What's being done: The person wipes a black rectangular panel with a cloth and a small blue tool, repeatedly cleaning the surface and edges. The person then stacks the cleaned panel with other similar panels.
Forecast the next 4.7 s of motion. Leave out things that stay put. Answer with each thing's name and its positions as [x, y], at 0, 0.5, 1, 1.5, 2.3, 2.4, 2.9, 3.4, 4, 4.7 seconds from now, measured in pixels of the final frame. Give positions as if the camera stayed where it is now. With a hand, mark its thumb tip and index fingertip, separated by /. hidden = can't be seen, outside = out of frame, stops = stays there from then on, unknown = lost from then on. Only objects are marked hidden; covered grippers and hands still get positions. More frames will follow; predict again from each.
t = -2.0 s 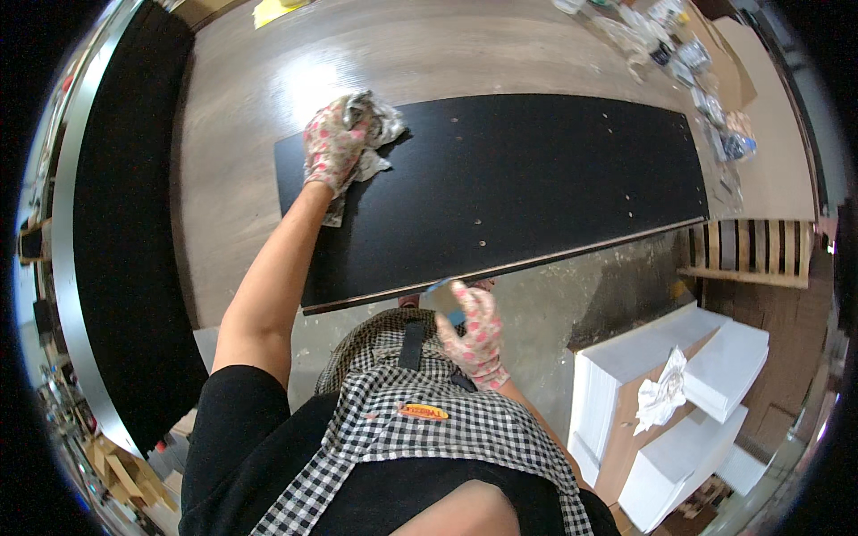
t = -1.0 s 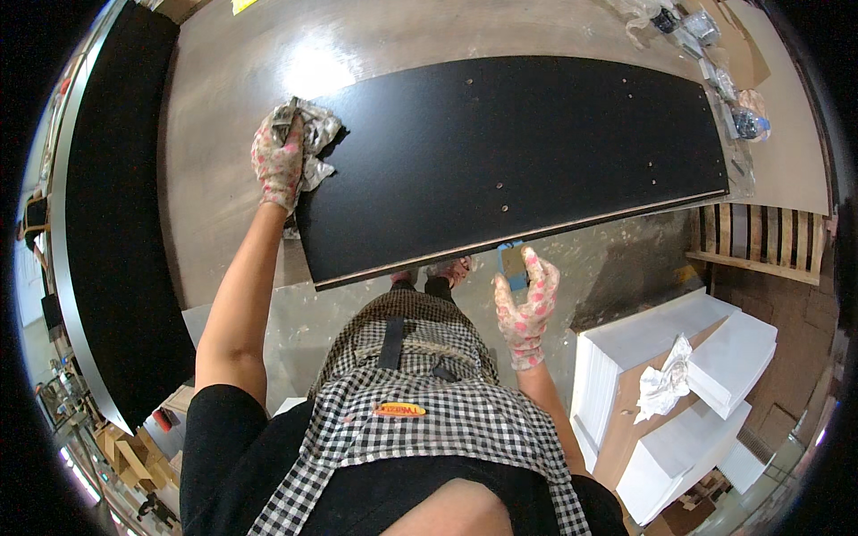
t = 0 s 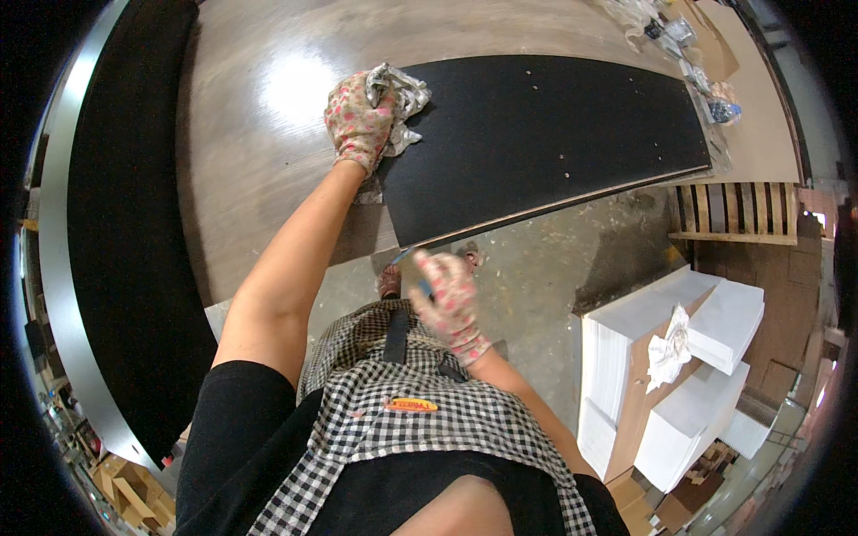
black rectangular panel: [556, 131] [554, 134] [546, 137] [538, 140] [528, 145] [521, 138] stops
stained white cloth: [395, 110] [393, 110] [388, 112] [384, 118] [316, 127] [319, 117] [562, 95] [661, 144] [564, 197] [483, 204]
small blue sanding block: [414, 271] [469, 262] [555, 236] [588, 217] [664, 183] [678, 181] [706, 125] [674, 98] [681, 104] [682, 107]
left hand: [390, 90]/[368, 76] [387, 91]/[364, 77] [385, 92]/[358, 78] [379, 95]/[356, 84] [314, 100]/[302, 90] [312, 85]/[314, 75] [563, 77]/[547, 50] [673, 190]/[694, 182] [578, 223]/[599, 201] [488, 224]/[475, 188]
right hand: [411, 290]/[418, 252] [457, 277]/[466, 249] [543, 246]/[566, 224] [577, 226]/[598, 208] [658, 191]/[672, 178] [672, 188]/[686, 177] [709, 133]/[707, 123] [681, 100]/[670, 94] [687, 104]/[681, 103] [689, 105]/[684, 104]

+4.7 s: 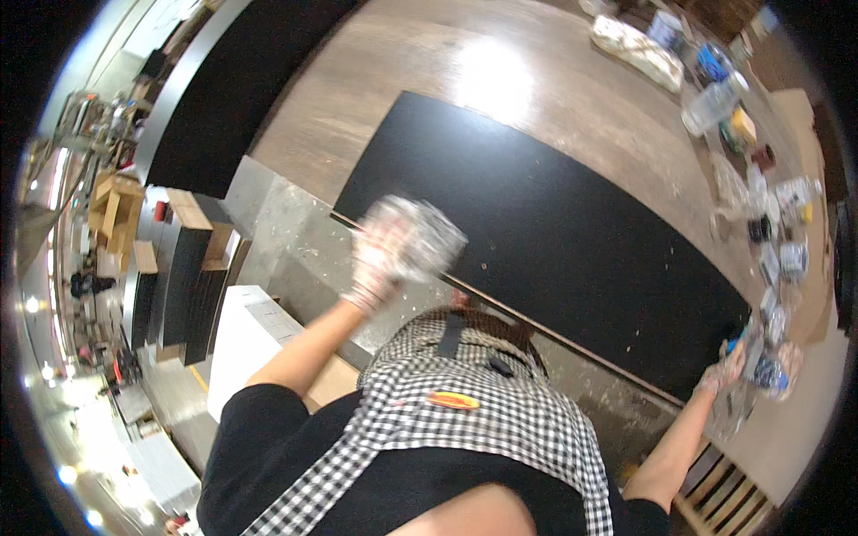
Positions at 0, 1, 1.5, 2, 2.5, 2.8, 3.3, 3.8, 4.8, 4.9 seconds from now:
stained white cloth: [416, 239] [350, 189] [432, 214] [432, 215] [430, 216] [444, 220] [514, 239] [532, 239] [530, 264] [518, 258]
small blue sanding block: [735, 339] [644, 224] [488, 119] [527, 136] [423, 102] [628, 188] [703, 258] [739, 302] [600, 194] [576, 180]
left hand: [411, 257]/[414, 220] [354, 197]/[351, 176] [451, 236]/[453, 201] [449, 235]/[455, 202] [444, 233]/[450, 204] [460, 238]/[464, 205] [531, 258]/[525, 224] [541, 244]/[543, 230] [531, 287]/[554, 244] [520, 287]/[547, 242]
right hand: [742, 342]/[740, 338] [646, 235]/[655, 215] [492, 128]/[491, 111] [529, 147]/[524, 125] [435, 117]/[433, 104] [618, 196]/[617, 172] [696, 265]/[697, 243] [738, 311]/[741, 296] [603, 205]/[615, 194] [573, 189]/[585, 176]

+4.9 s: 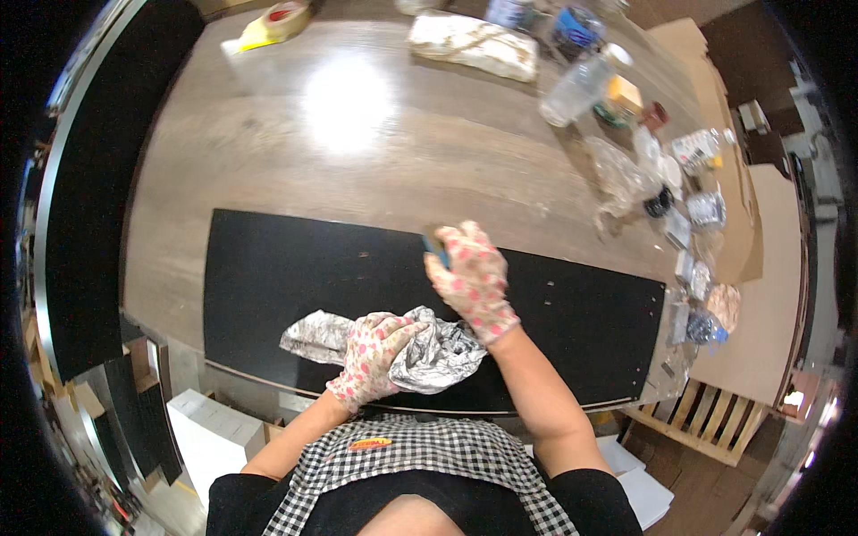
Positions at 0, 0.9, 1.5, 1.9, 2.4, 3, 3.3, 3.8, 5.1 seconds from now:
black rectangular panel: [442, 316] [442, 316] [442, 316] [442, 316] [442, 316] [442, 316] [430, 298] [452, 302] [438, 264]
stained white cloth: [399, 348] [487, 320] [610, 283] [362, 259] [199, 208] [216, 287] [348, 338] [372, 372] [403, 214]
small blue sanding block: [436, 248] [664, 275] [649, 334] [653, 324] [664, 319] [655, 312] [635, 329] [702, 358] [586, 312]
left hand: [412, 372]/[423, 325] [501, 347]/[525, 303] [633, 312]/[650, 286] [399, 261]/[402, 213] [202, 217]/[200, 192] [220, 307]/[210, 281] [342, 370]/[340, 324] [348, 393]/[376, 364] [419, 212]/[413, 183]
right hand: [435, 259]/[445, 240] [663, 278]/[670, 273] [639, 341]/[656, 337] [650, 329]/[662, 328] [660, 320]/[673, 323] [654, 314]/[667, 316] [631, 336]/[646, 334] [699, 369]/[702, 360] [585, 329]/[599, 308]

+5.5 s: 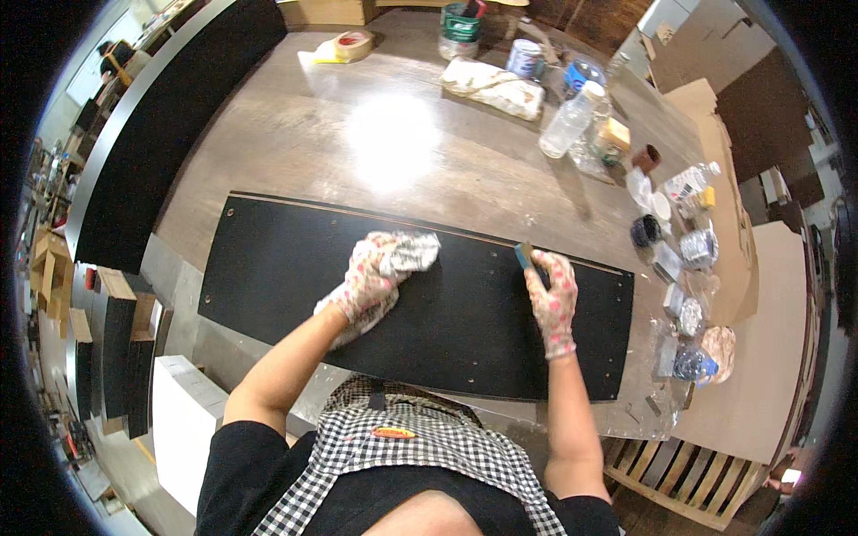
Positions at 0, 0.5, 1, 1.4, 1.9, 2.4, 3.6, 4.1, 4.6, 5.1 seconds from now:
black rectangular panel: [422, 306] [416, 331] stops
stained white cloth: [395, 272] [319, 299] [328, 304] [319, 317] [343, 309] [341, 308] [350, 306] [362, 295] [364, 291] [380, 293]
small blue sanding block: [526, 257] [362, 212] [284, 195] [256, 196] [413, 218] [256, 183] [472, 207] [489, 232] [541, 275] [585, 290]
left hand: [409, 271]/[423, 257] [330, 311]/[338, 287] [331, 322]/[346, 288] [332, 325]/[347, 292] [341, 335]/[360, 299] [346, 325]/[364, 295] [348, 323]/[368, 298] [364, 312]/[377, 285] [369, 307]/[379, 281] [377, 309]/[397, 283]
right hand: [528, 274]/[536, 258] [362, 220]/[366, 205] [288, 203]/[283, 188] [264, 205]/[260, 193] [412, 224]/[415, 207] [263, 185]/[261, 183] [473, 219]/[489, 191] [486, 243]/[502, 216] [540, 278]/[547, 266] [581, 289]/[589, 279]

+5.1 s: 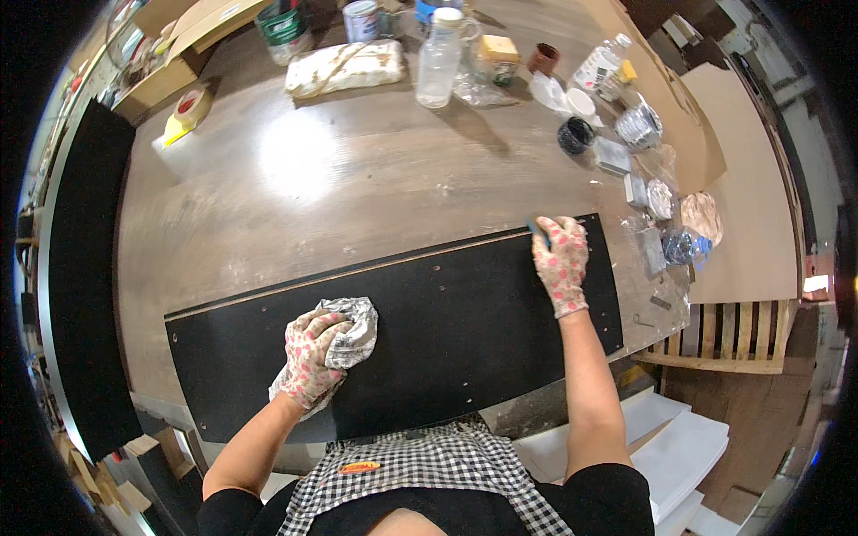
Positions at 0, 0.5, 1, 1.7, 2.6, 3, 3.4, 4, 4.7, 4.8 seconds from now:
stained white cloth: [338, 342] [353, 355] [355, 353] [355, 352] [351, 351] [351, 348] stops
small blue sanding block: [538, 232] [563, 234] [582, 240] [588, 240] [568, 239] [588, 225] [611, 263] [616, 284] [615, 262] [603, 232]
left hand: [345, 357]/[348, 325] [365, 382]/[364, 340] [374, 373]/[359, 334] [365, 369]/[364, 332] [365, 367]/[360, 333] [367, 364]/[359, 331] [370, 368]/[356, 330] [373, 362]/[357, 327] [370, 363]/[353, 325] [366, 362]/[354, 324]
right hand: [534, 233]/[538, 219] [563, 239]/[565, 226] [580, 239]/[586, 231] [584, 247]/[592, 235] [562, 246]/[567, 233] [586, 231]/[593, 214] [610, 272]/[616, 257] [615, 293]/[622, 279] [613, 264]/[619, 250] [605, 241]/[612, 228]

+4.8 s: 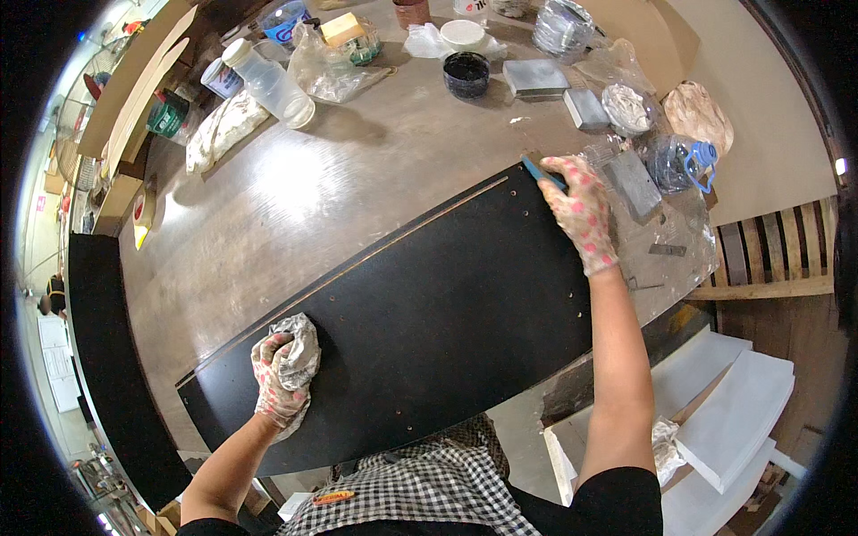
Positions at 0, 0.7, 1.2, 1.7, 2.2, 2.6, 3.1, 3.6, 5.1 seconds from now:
stained white cloth: [295, 360] [296, 358] [298, 359] [294, 358] [293, 355] [294, 352] [291, 356] [294, 357] [238, 379]
small blue sanding block: [542, 173] [562, 206] [627, 358] [620, 368] [609, 348] [609, 331] [613, 335] [516, 396] [345, 443]
left hand: [314, 373]/[296, 342] [308, 366]/[293, 335] [307, 362]/[302, 342] [308, 366]/[300, 340] [311, 375]/[300, 331] [311, 366]/[300, 329] [309, 359]/[296, 326] [310, 367]/[299, 334] [248, 384]/[237, 365]
right hand: [549, 184]/[552, 165] [566, 217]/[568, 197] [624, 372]/[633, 354] [616, 370]/[632, 353] [594, 359]/[621, 345] [599, 350]/[617, 334] [612, 348]/[621, 334] [519, 396]/[543, 379] [354, 453]/[356, 445]

